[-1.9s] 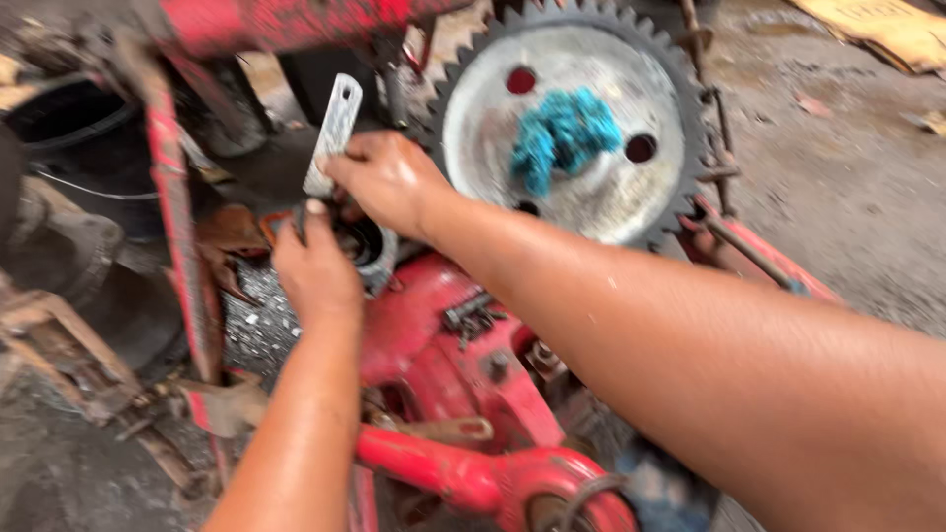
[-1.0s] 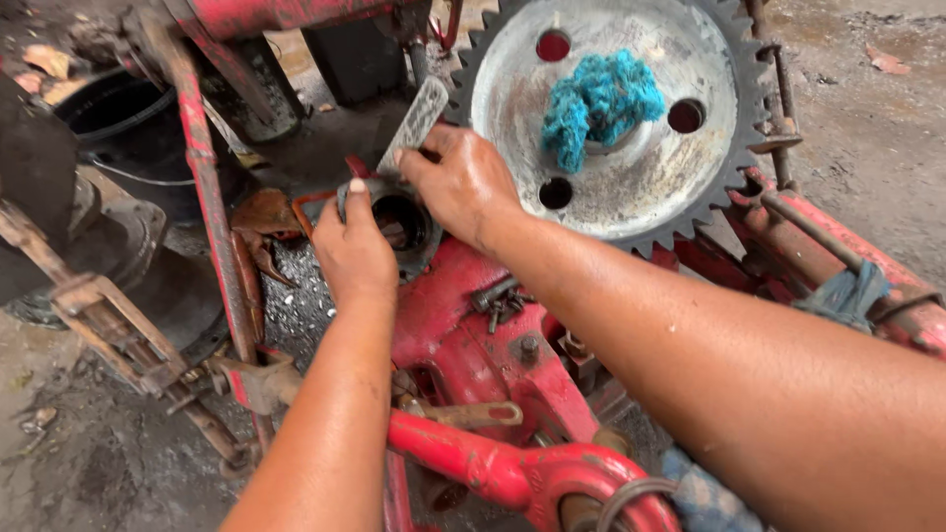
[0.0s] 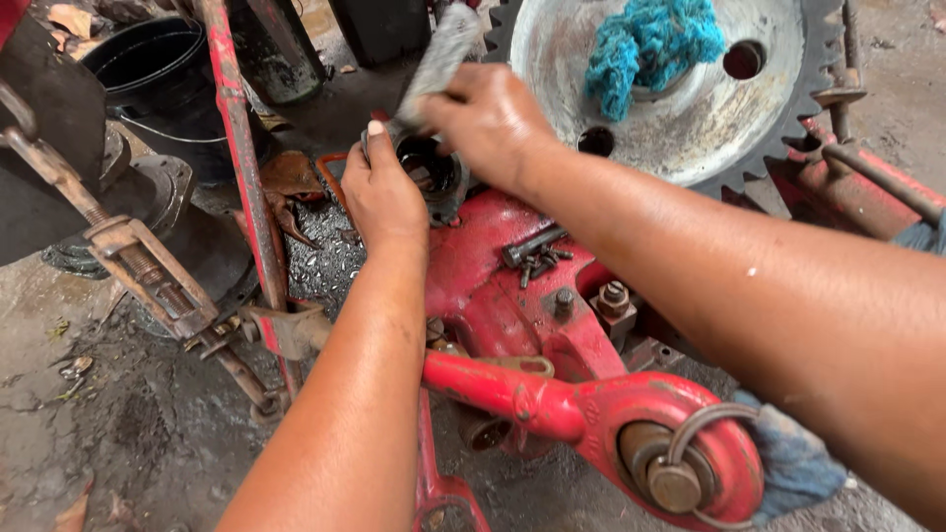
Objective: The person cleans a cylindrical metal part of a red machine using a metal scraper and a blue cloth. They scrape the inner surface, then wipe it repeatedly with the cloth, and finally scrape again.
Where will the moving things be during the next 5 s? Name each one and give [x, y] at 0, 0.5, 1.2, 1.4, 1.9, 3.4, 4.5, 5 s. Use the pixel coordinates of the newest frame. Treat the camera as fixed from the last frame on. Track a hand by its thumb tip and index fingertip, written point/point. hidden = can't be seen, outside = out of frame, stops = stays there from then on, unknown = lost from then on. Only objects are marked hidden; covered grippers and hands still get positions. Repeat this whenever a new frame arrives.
flat metal scraper: [436, 69] [449, 63] [404, 79] [444, 71] [454, 64] [431, 86] [451, 79] [469, 74]
right hand: [418, 106]/[422, 106] [427, 100]/[435, 103] [406, 116]/[427, 124] [423, 106]/[438, 111] [437, 96]/[446, 107] [409, 124]/[443, 134] [405, 123]/[431, 124] [424, 112]/[466, 133]

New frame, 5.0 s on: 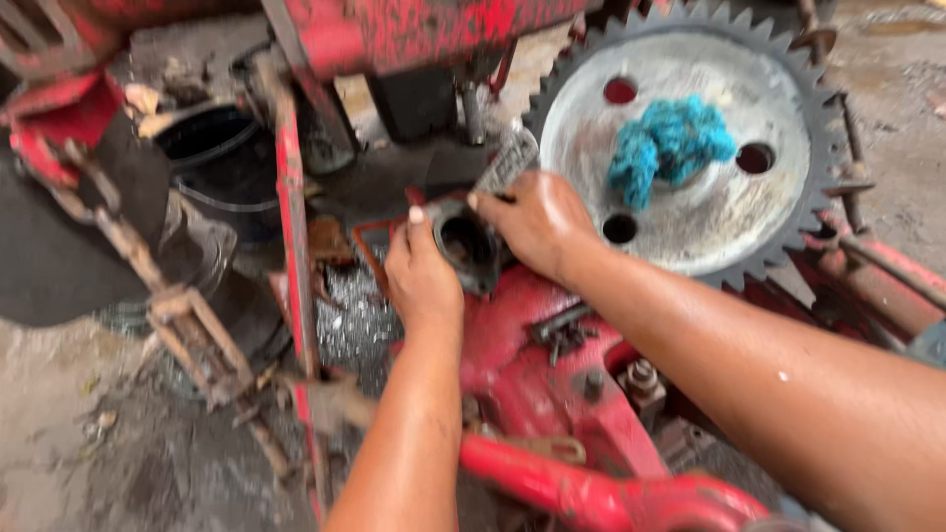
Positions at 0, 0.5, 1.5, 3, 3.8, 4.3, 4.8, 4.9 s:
flat metal scraper: [504, 167] [484, 169] [495, 165] [488, 166] [508, 162] [487, 170] [478, 169] [496, 168]
right hand: [463, 201]/[499, 216] [455, 209]/[490, 215] [460, 204]/[481, 215] [455, 204]/[463, 202] [469, 198]/[491, 213] [460, 205]/[479, 201] [455, 208]/[459, 218] [463, 204]/[473, 214]

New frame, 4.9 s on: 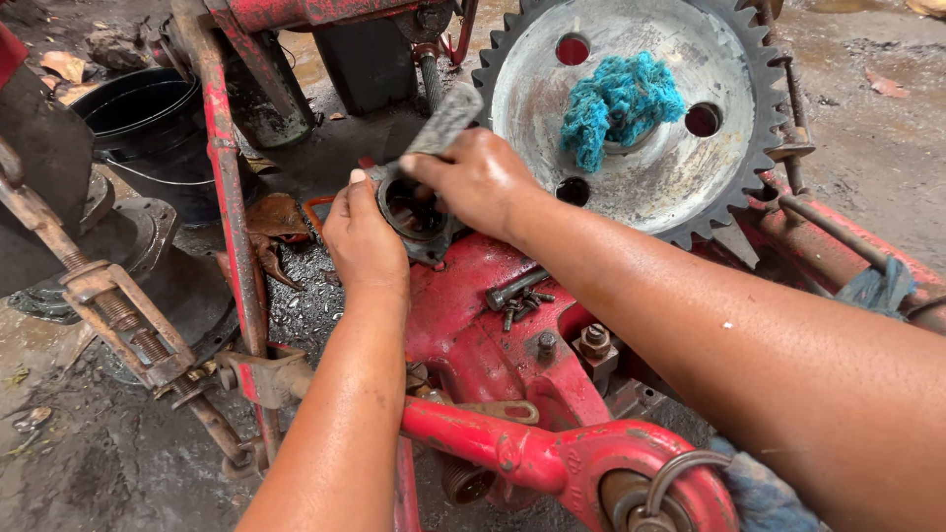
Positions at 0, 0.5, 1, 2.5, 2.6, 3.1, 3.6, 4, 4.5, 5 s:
flat metal scraper: [440, 127] [432, 130] [474, 123] [430, 120] [427, 117] [442, 118] [425, 124] [436, 116] [450, 127] [461, 121]
flanged cylindrical metal part: [415, 211] [415, 216] [420, 179] [418, 208] [418, 208] [421, 208] [417, 214] [421, 216] [438, 219] [431, 215]
left hand: [352, 173]/[385, 180] [355, 179]/[384, 185] [366, 158]/[401, 152] [329, 161]/[365, 174] [331, 161]/[391, 173] [329, 157]/[383, 172] [334, 163]/[384, 181] [345, 163]/[396, 185] [349, 167]/[388, 178] [341, 176]/[396, 190]
right hand: [405, 166]/[419, 178] [408, 166]/[444, 181] [431, 138]/[435, 166] [401, 162]/[428, 169] [398, 163]/[422, 167] [407, 162]/[439, 171] [402, 168]/[426, 169] [404, 169]/[435, 174] [417, 165]/[439, 176] [422, 153]/[454, 167]

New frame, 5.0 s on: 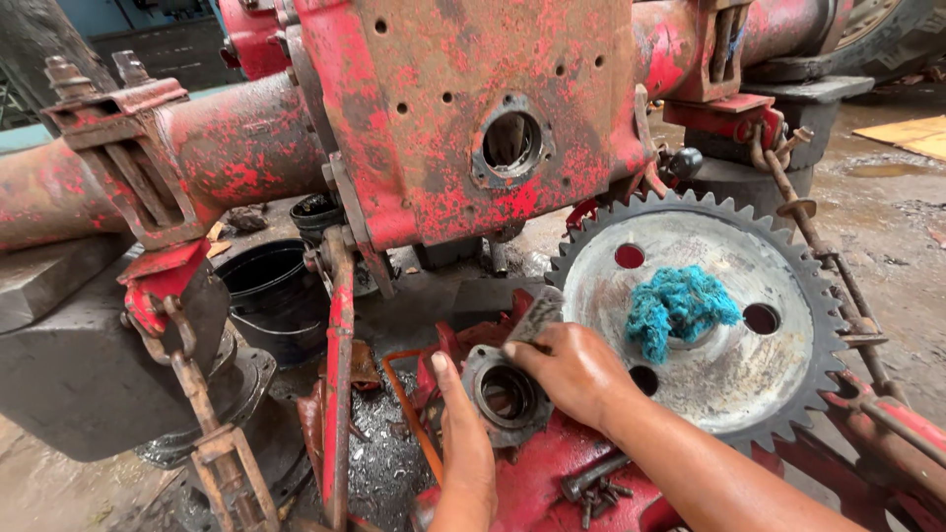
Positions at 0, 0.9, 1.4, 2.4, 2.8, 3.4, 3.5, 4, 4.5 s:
flat metal scraper: [535, 319] [532, 319] [521, 345] [532, 332] [508, 338] [531, 329] [545, 316] [563, 443] [579, 475]
flanged cylindrical metal part: [504, 395] [495, 393] [494, 384] [498, 387] [495, 394] [488, 392] [473, 398] [465, 394] [476, 390]
left hand: [433, 363]/[471, 365] [462, 364]/[480, 357] [480, 359]/[484, 349] [475, 364]/[480, 350] [448, 367]/[478, 361] [436, 366]/[461, 361] [429, 368]/[455, 370] [425, 368]/[444, 371] [437, 366]/[459, 360]
right hand: [503, 348]/[527, 354] [519, 351]/[529, 357] [516, 377]/[542, 379] [521, 366]/[543, 376] [497, 369]/[522, 377] [515, 367]/[535, 375] [528, 344]/[553, 334] [594, 469]/[606, 480] [660, 347]/[657, 299]

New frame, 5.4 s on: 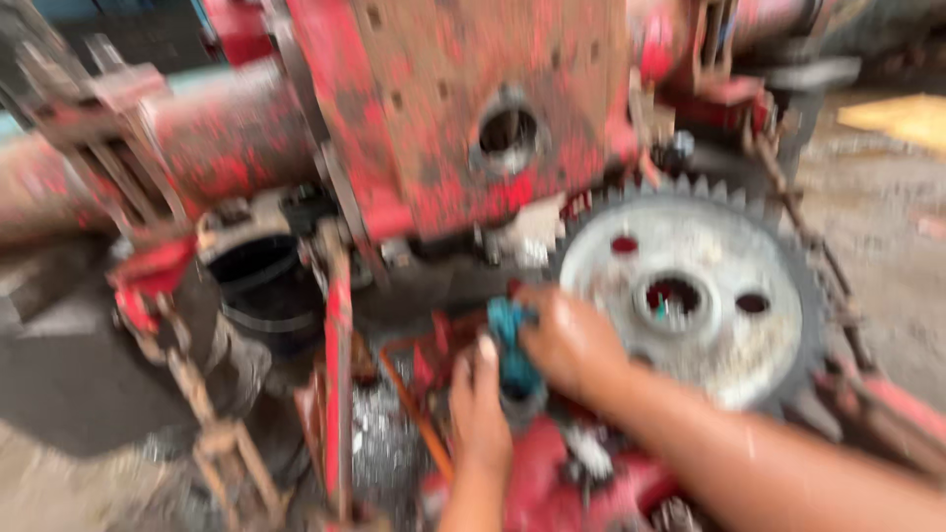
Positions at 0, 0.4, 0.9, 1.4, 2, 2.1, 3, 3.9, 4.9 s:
flanged cylindrical metal part: [519, 396] [485, 402] [492, 410] [485, 410] [455, 382] [474, 393] [486, 359] [480, 375] [490, 381]
blue cloth: [511, 343] [467, 351] [480, 363] [478, 365] [505, 367] [488, 358] [533, 416] [506, 389] [543, 313]
left hand: [482, 350]/[498, 348] [438, 349]/[459, 335] [447, 351]/[456, 347] [426, 347]/[436, 358] [408, 356]/[448, 343] [428, 352]/[462, 340] [462, 347]/[473, 343] [452, 349]/[474, 347] [445, 350]/[470, 345]
right hand: [524, 327]/[519, 301] [470, 380]/[469, 349] [469, 348]/[466, 323] [469, 352]/[468, 336] [501, 355]/[503, 342] [493, 351]/[494, 329] [504, 397]/[504, 415] [498, 383]/[490, 363] [547, 290]/[541, 287]

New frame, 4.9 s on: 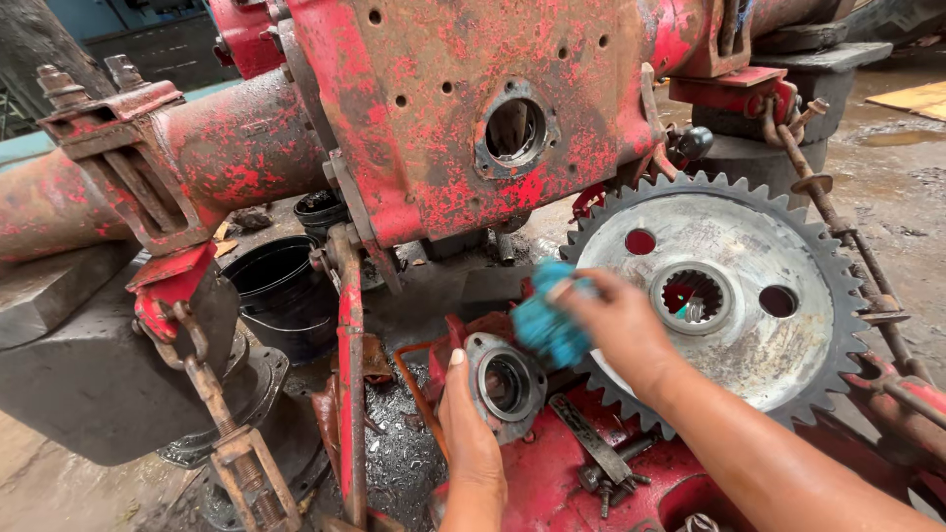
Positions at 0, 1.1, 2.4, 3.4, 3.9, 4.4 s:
flanged cylindrical metal part: [501, 386] [446, 382] [530, 403] [527, 391] [497, 385] [495, 336]
blue cloth: [553, 316] [497, 410] [502, 325] [517, 322] [563, 334] [548, 326]
left hand: [455, 355]/[481, 349] [403, 371]/[449, 355] [464, 355]/[502, 349] [529, 367]/[515, 347] [458, 369]/[486, 353] [442, 353]/[484, 334]
right hand: [556, 293]/[552, 289] [511, 417]/[498, 389] [511, 338]/[523, 302] [512, 336]/[544, 301] [554, 317]/[554, 338] [505, 335]/[513, 335]

